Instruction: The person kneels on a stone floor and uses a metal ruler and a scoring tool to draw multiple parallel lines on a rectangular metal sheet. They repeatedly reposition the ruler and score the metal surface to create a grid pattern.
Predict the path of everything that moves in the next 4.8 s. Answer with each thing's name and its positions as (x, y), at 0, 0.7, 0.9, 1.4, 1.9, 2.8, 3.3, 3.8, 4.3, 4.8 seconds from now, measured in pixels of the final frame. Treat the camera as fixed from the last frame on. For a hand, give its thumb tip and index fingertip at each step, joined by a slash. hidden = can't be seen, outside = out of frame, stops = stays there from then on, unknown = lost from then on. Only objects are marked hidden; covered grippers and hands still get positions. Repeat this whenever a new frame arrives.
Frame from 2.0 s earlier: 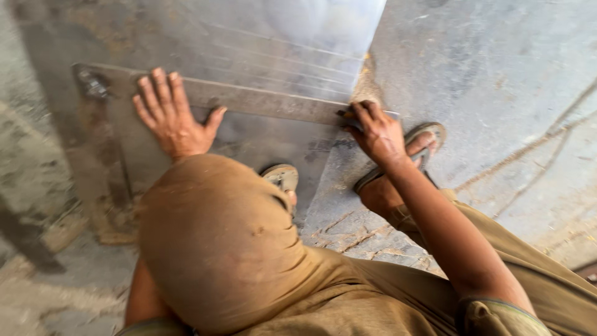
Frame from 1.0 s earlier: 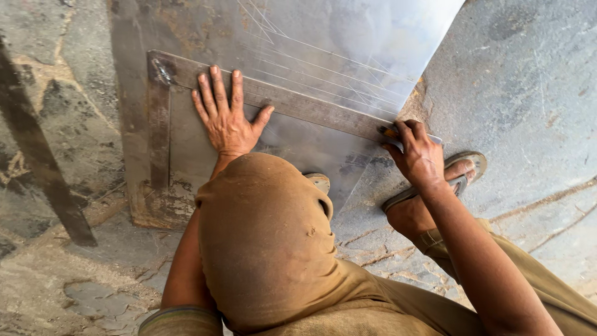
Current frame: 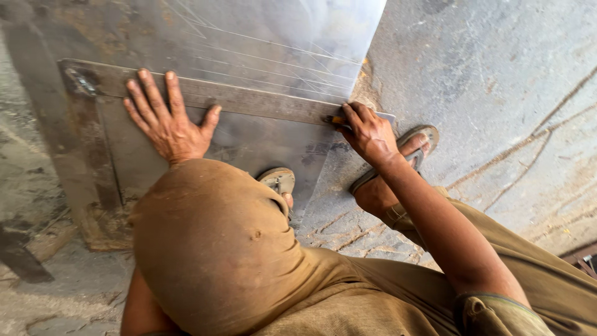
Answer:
L-shaped metal ruler: (229, 99) (220, 98) (219, 97) (204, 96) (202, 95) (226, 100) (170, 58) (130, 39) (116, 37) (121, 30)
small scoring tool with yellow grip: (338, 120) (338, 121) (337, 121) (311, 96) (257, 93) (354, 121) (325, 88) (291, 70) stops
left hand: (219, 108)/(169, 73) (220, 107)/(168, 74) (220, 108)/(169, 74) (217, 108)/(165, 74) (220, 107)/(168, 70) (219, 110)/(165, 74) (145, 59)/(73, 15) (101, 41)/(35, 9) (96, 41)/(37, 12) (89, 32)/outside
right hand: (340, 130)/(345, 103) (339, 129)/(344, 104) (340, 130)/(344, 104) (315, 104)/(315, 92) (282, 100)/(254, 84) (360, 129)/(368, 109) (322, 109)/(336, 82) (287, 86)/(299, 52) (283, 83)/(294, 52) (283, 82)/(295, 52)

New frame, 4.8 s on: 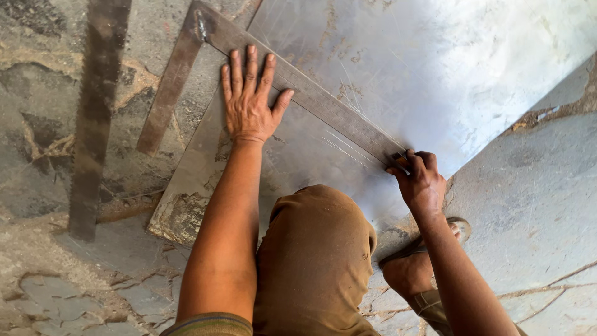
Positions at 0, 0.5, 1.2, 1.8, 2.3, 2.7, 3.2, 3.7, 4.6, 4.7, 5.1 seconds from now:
small scoring tool with yellow grip: (400, 161) (400, 161) (401, 156) (398, 157) (397, 158) (396, 158) (397, 157) (396, 154) (325, 91) (360, 112) (263, 37)
left hand: (292, 89)/(272, 52) (295, 88)/(273, 51) (296, 89)/(272, 51) (294, 90)/(271, 51) (293, 96)/(276, 60) (294, 95)/(278, 58) (294, 94)/(277, 57) (296, 96)/(280, 59) stops
right hand: (390, 169)/(410, 153) (391, 170)/(411, 153) (395, 166)/(411, 146) (395, 165)/(408, 147) (393, 166)/(407, 147) (393, 165)/(408, 146) (395, 166)/(408, 146) (393, 165)/(408, 146) (347, 96)/(325, 77) (376, 122)/(358, 101) (286, 50)/(270, 26)

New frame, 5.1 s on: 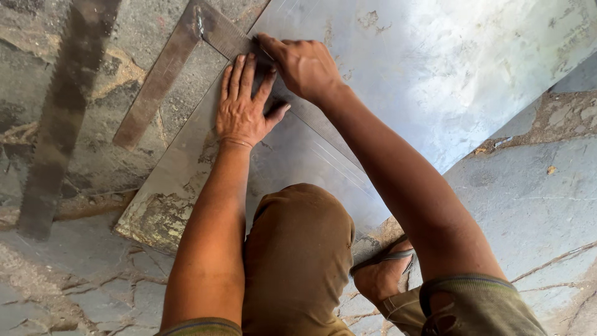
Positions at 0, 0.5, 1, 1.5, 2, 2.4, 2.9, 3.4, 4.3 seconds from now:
L-shaped metal ruler: (291, 97) (303, 103) (299, 112) (299, 112) (296, 110) (293, 110) (301, 115) (308, 105) (303, 105)
small scoring tool with yellow grip: (259, 43) (358, 127) (372, 178) (372, 178) (371, 179) (368, 181) (369, 179) (375, 169) (371, 168)
left hand: (289, 107)/(275, 64) (290, 104)/(274, 66) (288, 107)/(271, 72) (285, 109)/(269, 75) (282, 107)/(265, 78) (278, 104)/(261, 81) (281, 106)/(262, 79) (286, 103)/(267, 65) (291, 97)/(264, 65)
right hand: (281, 59)/(267, 33) (370, 144)/(363, 123) (368, 184)/(382, 164) (368, 185)/(382, 166) (367, 186)/(381, 167) (365, 187)/(379, 169) (366, 187)/(380, 169) (372, 176)/(386, 158) (369, 177)/(381, 157)

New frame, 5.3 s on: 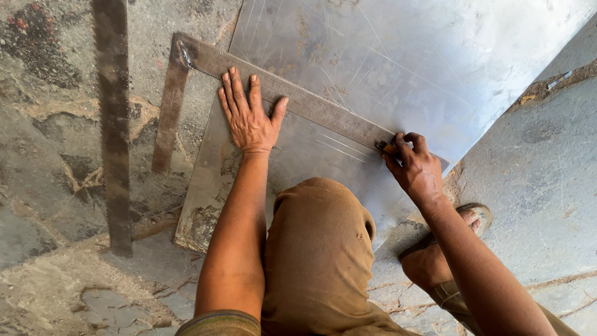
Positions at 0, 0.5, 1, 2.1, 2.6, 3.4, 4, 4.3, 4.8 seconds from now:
L-shaped metal ruler: (303, 104) (299, 101) (295, 99) (290, 100) (274, 92) (295, 100) (297, 118) (293, 112) (292, 111)
small scoring tool with yellow grip: (388, 147) (388, 148) (388, 147) (352, 115) (292, 88) (380, 121) (400, 168) (399, 163) (400, 159)
left hand: (285, 97)/(252, 74) (285, 97)/(252, 74) (284, 96)/(254, 77) (284, 96)/(252, 77) (281, 100)/(251, 76) (283, 97)/(252, 73) (280, 112)/(249, 88) (282, 109)/(249, 83) (281, 109)/(248, 84)
right hand: (388, 158)/(398, 136) (387, 158)/(398, 134) (388, 158)/(400, 135) (354, 118)/(357, 118) (303, 94)/(301, 88) (378, 130)/(380, 119) (392, 173)/(409, 152) (393, 169)/(408, 148) (391, 168)/(406, 148)

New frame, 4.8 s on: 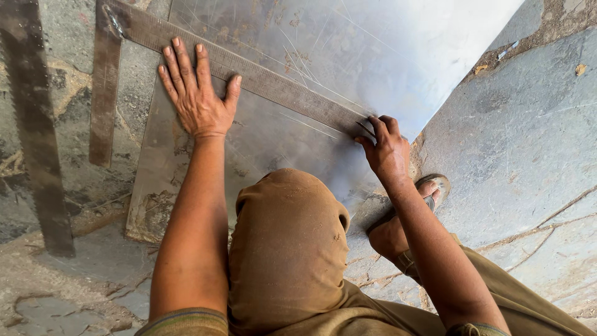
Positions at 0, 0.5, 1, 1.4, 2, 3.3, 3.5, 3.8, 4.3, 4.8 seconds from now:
small scoring tool with yellow grip: (367, 129) (365, 131) (363, 133) (360, 134) (361, 137) (351, 127) stops
right hand: (358, 138)/(372, 117) (358, 138)/(372, 117) (357, 139)/(372, 117) (357, 139)/(373, 117) (356, 140)/(371, 119) (345, 136)/(359, 112) stops

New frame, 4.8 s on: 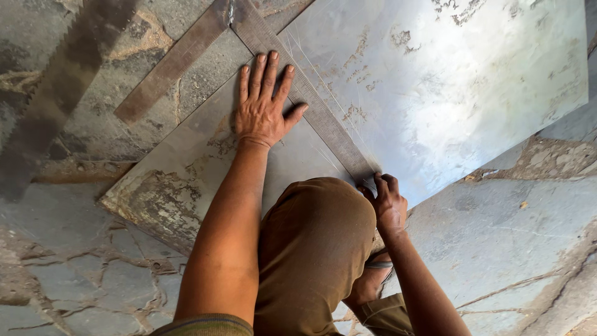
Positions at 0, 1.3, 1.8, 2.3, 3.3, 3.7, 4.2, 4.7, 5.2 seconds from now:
L-shaped metal ruler: (311, 108) (318, 110) (307, 129) (308, 119) (307, 115) (305, 115) (309, 114) (302, 114) (309, 119)
small scoring tool with yellow grip: (368, 185) (394, 163) (362, 197) (366, 189) (365, 191) (365, 190) (362, 179) stops
left hand: (307, 107)/(292, 65) (313, 103)/(292, 65) (300, 118)/(281, 83) (304, 115)/(285, 75) (297, 113)/(286, 76) (298, 112)/(285, 75) (303, 111)/(286, 74) unknown
right hand: (362, 188)/(379, 173) (393, 177)/(400, 159) (357, 203)/(374, 186) (361, 197)/(378, 182) (357, 197)/(375, 180) (358, 194)/(375, 180) (356, 191)/(374, 173) stops

